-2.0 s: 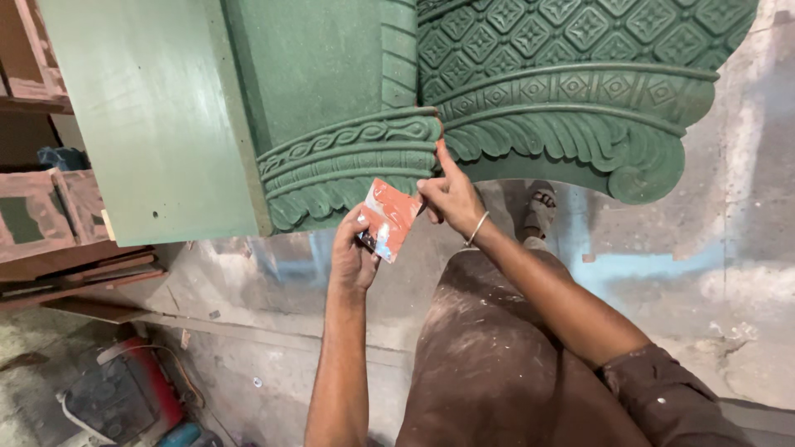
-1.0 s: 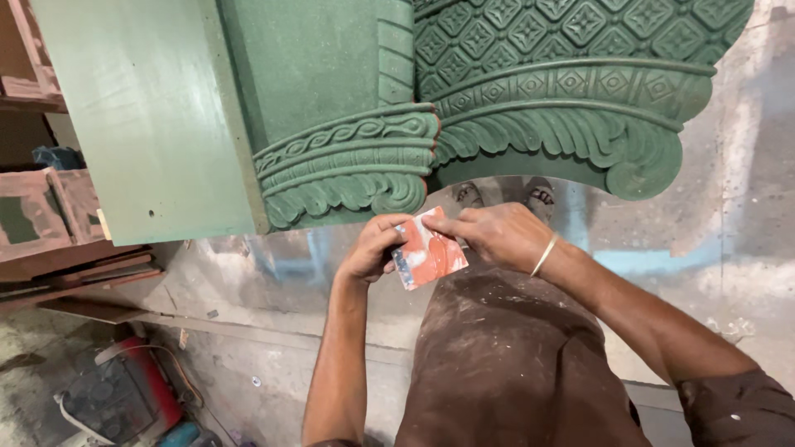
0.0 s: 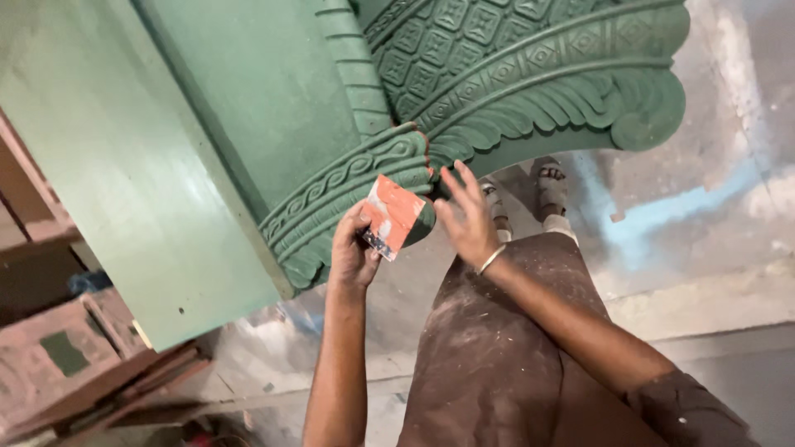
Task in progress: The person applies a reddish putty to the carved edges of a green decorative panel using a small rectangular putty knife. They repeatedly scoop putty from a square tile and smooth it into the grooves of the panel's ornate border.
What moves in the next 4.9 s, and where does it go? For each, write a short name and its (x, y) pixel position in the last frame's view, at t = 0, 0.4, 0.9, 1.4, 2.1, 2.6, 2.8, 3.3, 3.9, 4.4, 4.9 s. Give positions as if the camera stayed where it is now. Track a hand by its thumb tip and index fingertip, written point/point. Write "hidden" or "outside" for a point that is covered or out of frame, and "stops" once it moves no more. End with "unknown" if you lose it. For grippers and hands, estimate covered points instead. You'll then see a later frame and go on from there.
small rectangular putty knife: (390, 217) (380, 201) (383, 197) (382, 196) (378, 195) (397, 240) (409, 246) (368, 217) (405, 237) (486, 204) (536, 252)
left hand: (364, 217)/(383, 203) (358, 198)/(377, 184) (361, 191)/(383, 177) (361, 189)/(382, 176) (354, 187)/(375, 175) (385, 227)/(407, 219) (384, 224)/(405, 214) (348, 210)/(372, 190) (384, 222)/(408, 207) (396, 233)/(369, 179) unknown
right hand: (436, 207)/(441, 172) (433, 211)/(441, 173) (432, 215)/(441, 175) (438, 211)/(443, 187) (435, 215)/(439, 180) (474, 253)/(435, 235) (451, 264)/(429, 233) (418, 231)/(429, 195) (461, 256)/(431, 222) (507, 242)/(497, 227) (564, 285)/(549, 277)

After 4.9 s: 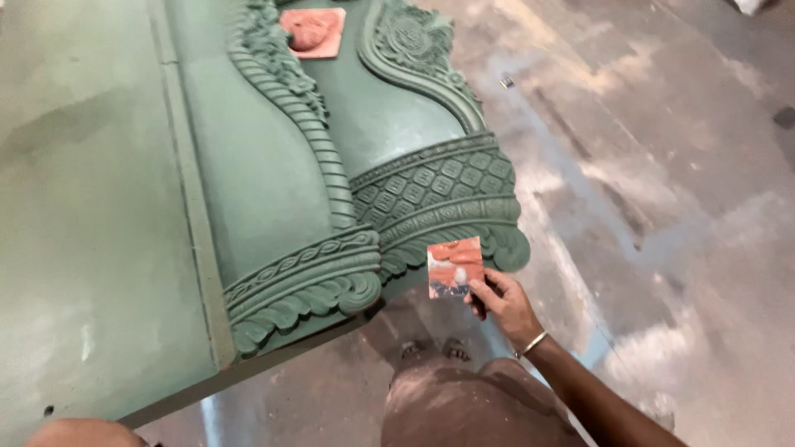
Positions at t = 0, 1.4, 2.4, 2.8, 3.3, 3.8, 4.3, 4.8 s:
small rectangular putty knife: (455, 267) (420, 264) (325, 239) (316, 248) (336, 279) (315, 273) (329, 294) (335, 272)
left hand: (170, 138)/(46, 59) (405, 276)/(408, 267) (304, 239)/(317, 230) (295, 246)/(310, 239) (317, 267)/(336, 266) (294, 263)/(314, 258) (321, 286)/(342, 281) (313, 265)/(334, 258)
right hand: (472, 286)/(463, 288) (468, 265)/(462, 239) (371, 280)/(381, 270) (338, 285)/(362, 263) (387, 292)/(387, 262) (356, 272)/(373, 267) (365, 298)/(357, 262) (383, 270)/(394, 244)

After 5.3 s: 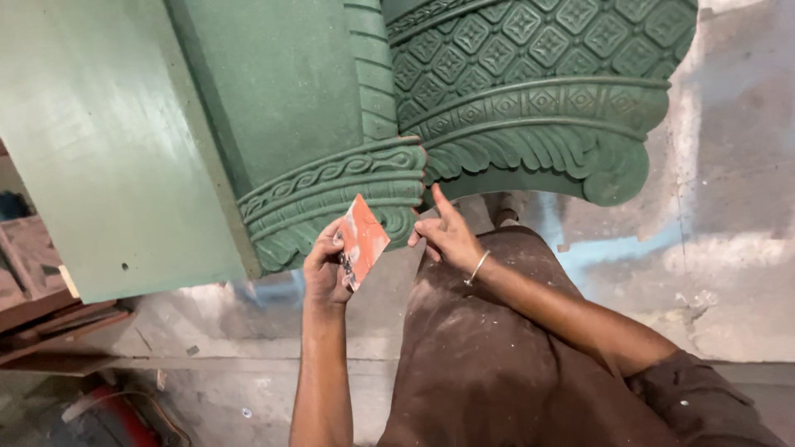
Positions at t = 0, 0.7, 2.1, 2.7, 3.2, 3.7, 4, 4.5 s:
small rectangular putty knife: (361, 241) (380, 243) (369, 197) (369, 189) (402, 129) (359, 26) (358, 2) (333, 26)
left hand: (338, 239)/(358, 213) (355, 249)/(369, 219) (337, 191)/(363, 170) (337, 173)/(372, 154) (369, 116)/(397, 102) (325, 34)/(333, 15) (323, 9)/outside (305, 29)/(317, 13)
right hand: (418, 226)/(436, 181) (432, 206)/(435, 166) (424, 250)/(386, 212) (441, 201)/(385, 162) (459, 96)/(409, 75) outside outside outside

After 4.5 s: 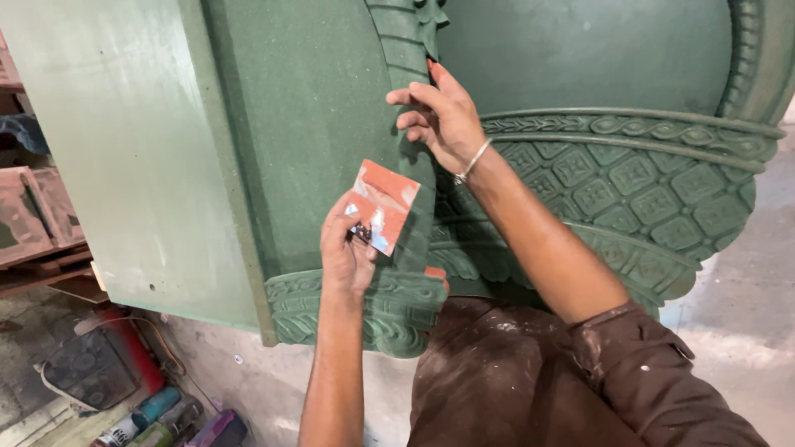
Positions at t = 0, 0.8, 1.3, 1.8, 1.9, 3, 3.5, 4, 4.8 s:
small rectangular putty knife: (380, 206) (390, 226) (393, 230) (396, 232) (395, 231) (407, 230) (433, 229) (446, 229) (476, 254)
left hand: (353, 213)/(367, 186) (362, 235)/(377, 205) (363, 239)/(377, 210) (368, 240)/(381, 212) (367, 240)/(379, 212) (382, 224)/(404, 201) (404, 222)/(424, 200) (420, 219)/(441, 197) (443, 239)/(463, 224)
right hand: (416, 85)/(412, 61) (417, 84)/(428, 56) (425, 91)/(421, 58) (431, 104)/(436, 65) (419, 89)/(420, 60) (475, 170)/(451, 122) (445, 104)/(431, 57) (479, 179)/(457, 145) (547, 260)/(514, 248)

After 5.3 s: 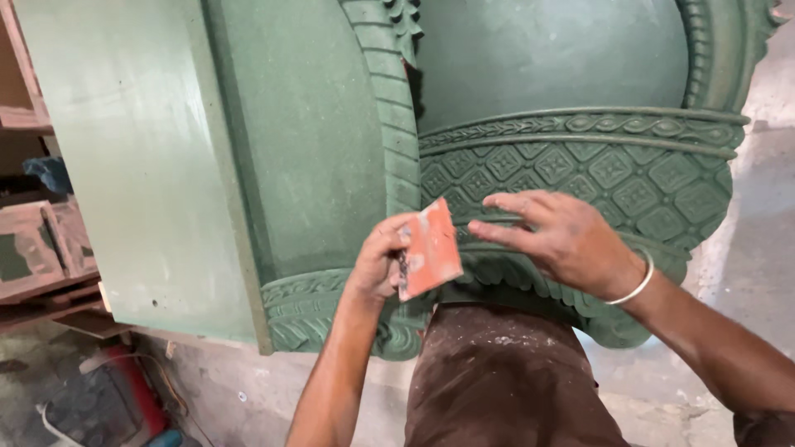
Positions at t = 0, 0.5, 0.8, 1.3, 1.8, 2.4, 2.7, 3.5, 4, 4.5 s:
small rectangular putty knife: (429, 250) (410, 201) (397, 195) (380, 192) (367, 215) (378, 232) (365, 248) (373, 250) (367, 246) (367, 258)
left hand: (412, 238)/(434, 225) (382, 203)/(398, 187) (367, 199)/(384, 175) (354, 195)/(371, 171) (346, 218)/(361, 195) (351, 235)/(370, 209) (341, 251)/(356, 223) (348, 258)/(361, 226) (344, 258)/(356, 231) (342, 268)/(354, 237)
right hand: (519, 242)/(465, 225) (483, 221)/(448, 197) (417, 118)/(417, 85) (408, 96)/(424, 86) (425, 142)/(427, 134) (422, 120)/(423, 108) (416, 157)/(421, 145) (426, 172)/(427, 154) (427, 256)/(429, 248) (433, 215)/(429, 200)

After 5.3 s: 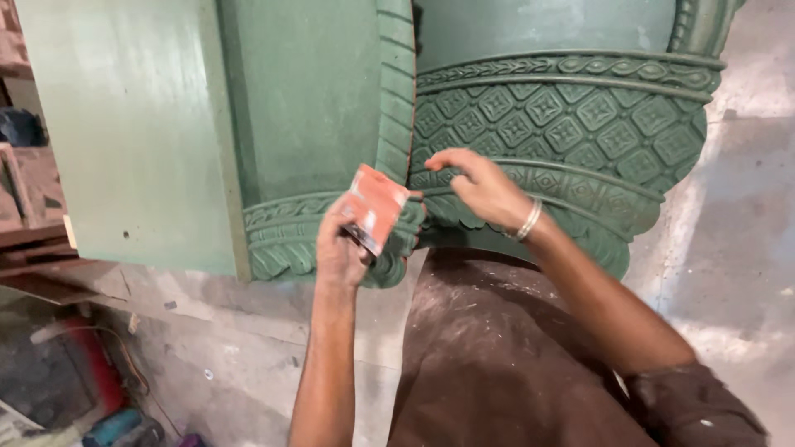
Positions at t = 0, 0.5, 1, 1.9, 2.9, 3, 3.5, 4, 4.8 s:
small rectangular putty knife: (373, 209) (460, 350) (538, 389) outside hidden outside outside outside outside
left hand: (349, 215)/(362, 192) (428, 337)/(449, 316) (502, 381)/(523, 358) outside outside outside outside outside outside
right hand: (459, 185)/(430, 168) (500, 349)/(462, 332) outside/(548, 429) outside unknown

